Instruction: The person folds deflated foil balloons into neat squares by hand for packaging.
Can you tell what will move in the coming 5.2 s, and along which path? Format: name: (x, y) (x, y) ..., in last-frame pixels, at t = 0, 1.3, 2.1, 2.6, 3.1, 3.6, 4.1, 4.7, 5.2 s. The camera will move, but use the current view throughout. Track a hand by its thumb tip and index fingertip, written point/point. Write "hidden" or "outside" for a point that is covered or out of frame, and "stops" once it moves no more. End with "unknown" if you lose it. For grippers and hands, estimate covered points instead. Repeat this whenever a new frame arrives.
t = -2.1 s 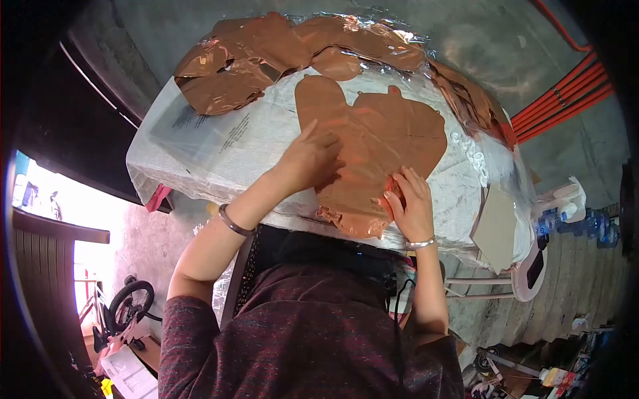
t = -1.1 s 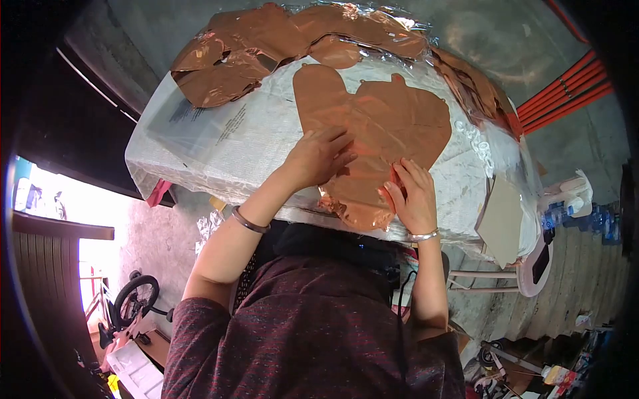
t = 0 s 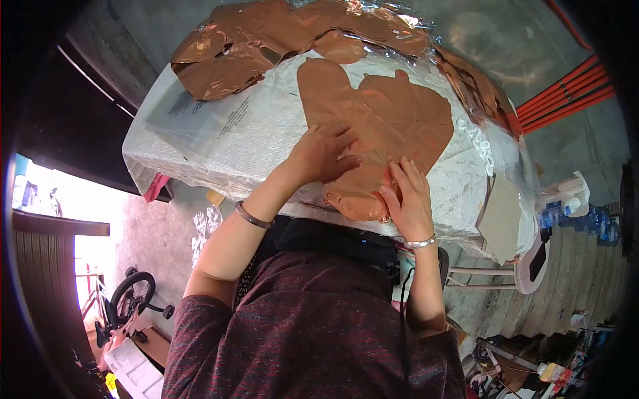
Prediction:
large lobed copper foil balloon: (369, 138) (371, 136) (368, 136) (375, 134) (379, 136) (381, 123) stops
smaller copper foil balloon with tab: hidden hidden hidden hidden hidden (488, 87) (469, 77) (481, 72) (485, 65)
right hand: (383, 188)/(395, 163) (391, 174)/(397, 171) (393, 192)/(392, 175) (390, 194)/(393, 175) (396, 190)/(402, 172) (473, 78)/(472, 76) (465, 66)/(471, 71) (486, 65)/(488, 70) (483, 65)/(485, 67)

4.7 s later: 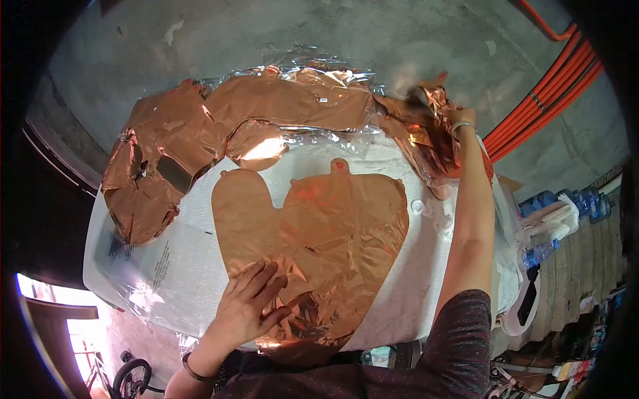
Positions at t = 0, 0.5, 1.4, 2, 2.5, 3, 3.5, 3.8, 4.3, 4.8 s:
large lobed copper foil balloon: (310, 254) (309, 253) (308, 253) (305, 255) (303, 262) (321, 271) (258, 262) (259, 263) (254, 270) (255, 262)
smaller copper foil balloon with tab: (437, 115) (441, 108) (481, 107) (482, 87) (484, 108) (277, 260) (311, 277) (319, 291) (316, 300) (315, 301)
left hand: (286, 312)/(282, 282) (286, 314)/(282, 282) (285, 310)/(282, 281) (286, 310)/(282, 279) (284, 310)/(282, 280) (284, 311)/(281, 285) (279, 302)/(279, 283) stops
right hand: (442, 105)/(446, 110) (438, 108)/(441, 111) (490, 107)/(484, 103) (483, 85)/(479, 94) (479, 131)/(483, 114) (331, 331)/(330, 323) (361, 330)/(366, 324) (320, 350)/(319, 344) (310, 358)/(295, 347) (312, 359)/(290, 352)

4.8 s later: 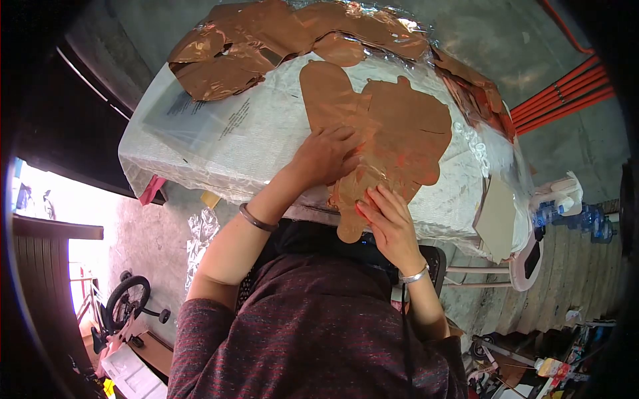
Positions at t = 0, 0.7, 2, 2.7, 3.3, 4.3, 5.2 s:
large lobed copper foil balloon: (341, 118) (345, 117) (345, 117) (360, 125) (360, 128) (364, 130) (372, 138)
right hand: (373, 222)/(360, 203) (370, 224)/(358, 207) (371, 220)/(359, 204) (388, 168)/(395, 147) (388, 168)/(392, 148) unknown

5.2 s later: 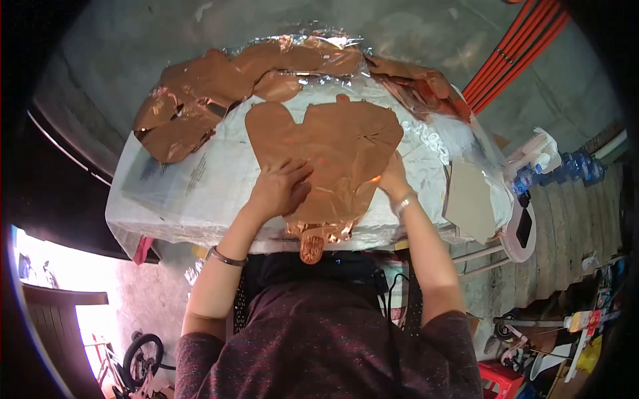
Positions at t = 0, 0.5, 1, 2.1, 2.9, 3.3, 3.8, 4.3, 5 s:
large lobed copper foil balloon: (318, 162) (311, 159) (305, 157) (306, 160) stops
smaller copper foil balloon with tab: (341, 175) (334, 168) (328, 173) (326, 177) (326, 181) (328, 176) (325, 177) (325, 184) (324, 182)
right hand: (369, 162)/(367, 150) (372, 102)/(368, 98) (333, 126)/(349, 113) (350, 185)/(354, 171) (373, 187)/(374, 175) (337, 149)/(353, 130) (334, 112)/(350, 99) (339, 206)/(347, 173) (342, 158)/(348, 139)

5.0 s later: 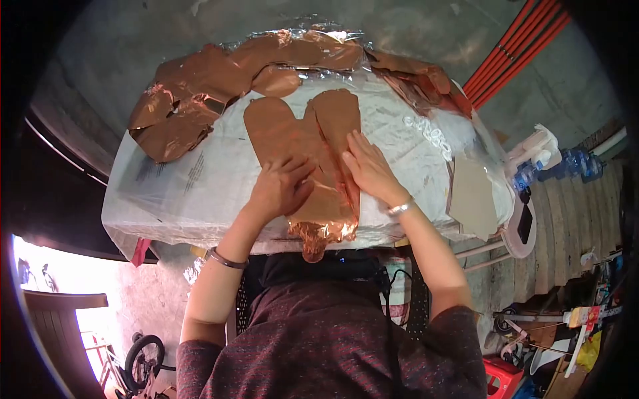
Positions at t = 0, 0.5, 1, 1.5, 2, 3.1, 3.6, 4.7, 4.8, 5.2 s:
smaller copper foil balloon with tab: (327, 180) (326, 174) (326, 175) (327, 175) (329, 167) (331, 164) (325, 163) (327, 181) (327, 179) (331, 176)
left hand: (308, 185)/(311, 165) (310, 185)/(313, 165) (309, 185)/(311, 166) (317, 179)/(323, 160) (354, 210)/(357, 193) (360, 198)/(354, 171) (360, 196)/(354, 170) (286, 230)/(288, 221) (311, 225)/(314, 213) (334, 220)/(334, 208)
right hand: (345, 154)/(351, 135) (325, 132)/(339, 113) (323, 134)/(338, 113) (321, 134)/(336, 113) (322, 134)/(336, 114) (363, 97)/(361, 92) (341, 136)/(344, 117) (339, 133)/(343, 115) (339, 135)/(343, 115) (342, 126)/(345, 110)

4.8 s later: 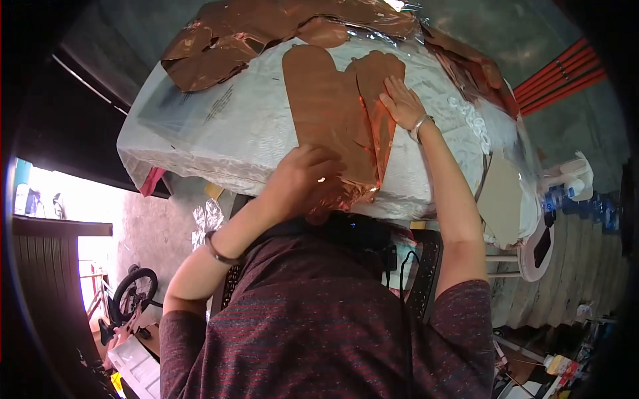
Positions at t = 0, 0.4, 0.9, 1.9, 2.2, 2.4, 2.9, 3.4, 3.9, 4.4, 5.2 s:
large lobed copper foil balloon: (341, 116) (344, 117) (347, 117) (342, 116) (343, 116) (342, 118) (352, 122) (358, 122) (357, 126) (359, 123) (363, 123)
smaller copper foil balloon with tab: (357, 136) (362, 134) (366, 130) (359, 125) (360, 133) (359, 133) (357, 134) (355, 142) stops
left hand: (330, 177)/(336, 164) (356, 177)/(358, 165) (365, 173)/(368, 158) (371, 185)/(388, 158) (337, 233)/(352, 211) (280, 172)/(289, 159) (331, 82)/(326, 66) (365, 96)/(369, 79) (321, 89)/(325, 72) (363, 81)/(363, 63) (367, 87)/(372, 73)

